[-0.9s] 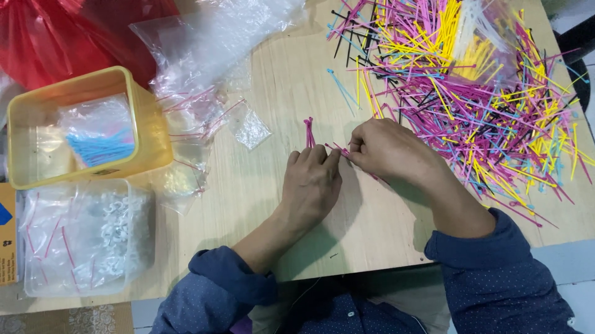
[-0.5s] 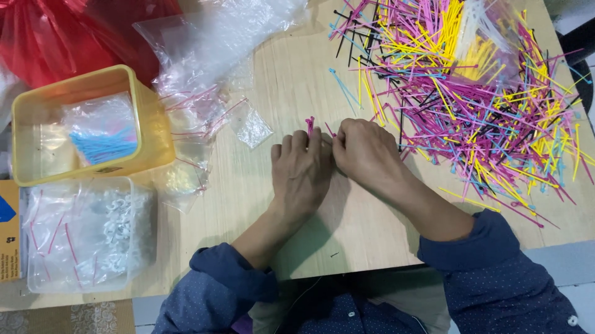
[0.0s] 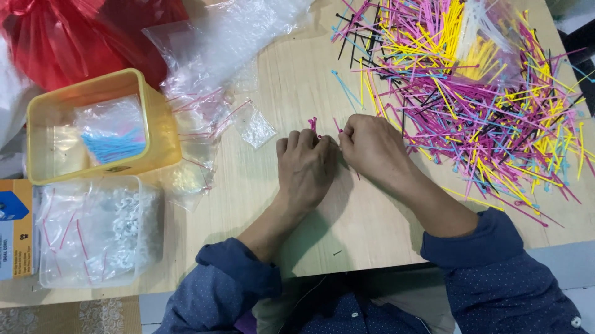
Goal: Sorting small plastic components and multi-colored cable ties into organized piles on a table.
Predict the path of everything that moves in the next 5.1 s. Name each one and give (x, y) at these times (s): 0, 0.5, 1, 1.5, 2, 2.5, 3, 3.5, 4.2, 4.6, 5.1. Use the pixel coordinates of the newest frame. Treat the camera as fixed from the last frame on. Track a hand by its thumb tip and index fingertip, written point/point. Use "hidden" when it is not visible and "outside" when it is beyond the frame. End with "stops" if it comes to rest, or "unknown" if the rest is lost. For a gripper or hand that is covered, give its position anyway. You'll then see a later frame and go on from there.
bunch of pink cable ties: (314, 127) (314, 130) (317, 137) (315, 125) (321, 131) (328, 153) (323, 146) (318, 142) (324, 149) stops
pink cable tie: (346, 144) (342, 136) (339, 137) (341, 143) (347, 145) (348, 152) (339, 142) (328, 137) (334, 146) stops
pink cable tie: hidden hidden hidden hidden hidden (366, 190) (359, 177) (343, 159) hidden hidden hidden
left hand: (329, 147)/(326, 145) (336, 158)/(332, 155) (325, 147)/(311, 130) (318, 140)/(326, 124) (320, 150)/(332, 138) (322, 152)/(330, 143) (311, 138)/(310, 118) (301, 133)/(305, 107) (308, 138)/(315, 120) (340, 187)/(311, 119) (341, 178)/(314, 119)
right hand: (350, 133)/(353, 142) (350, 131)/(347, 129) (351, 123)/(351, 129) (355, 142)/(351, 138) (367, 175)/(360, 172) (373, 167)/(373, 170) (358, 182)/(363, 169) (335, 157)/(339, 147) (336, 150)/(337, 139) (351, 168)/(344, 147) (348, 170)/(343, 147)

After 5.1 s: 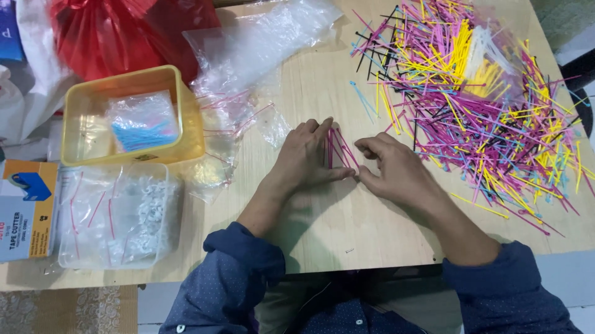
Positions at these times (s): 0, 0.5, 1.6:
left hand: (353, 177)/(330, 122) (350, 178)/(333, 126) (336, 153)/(340, 127)

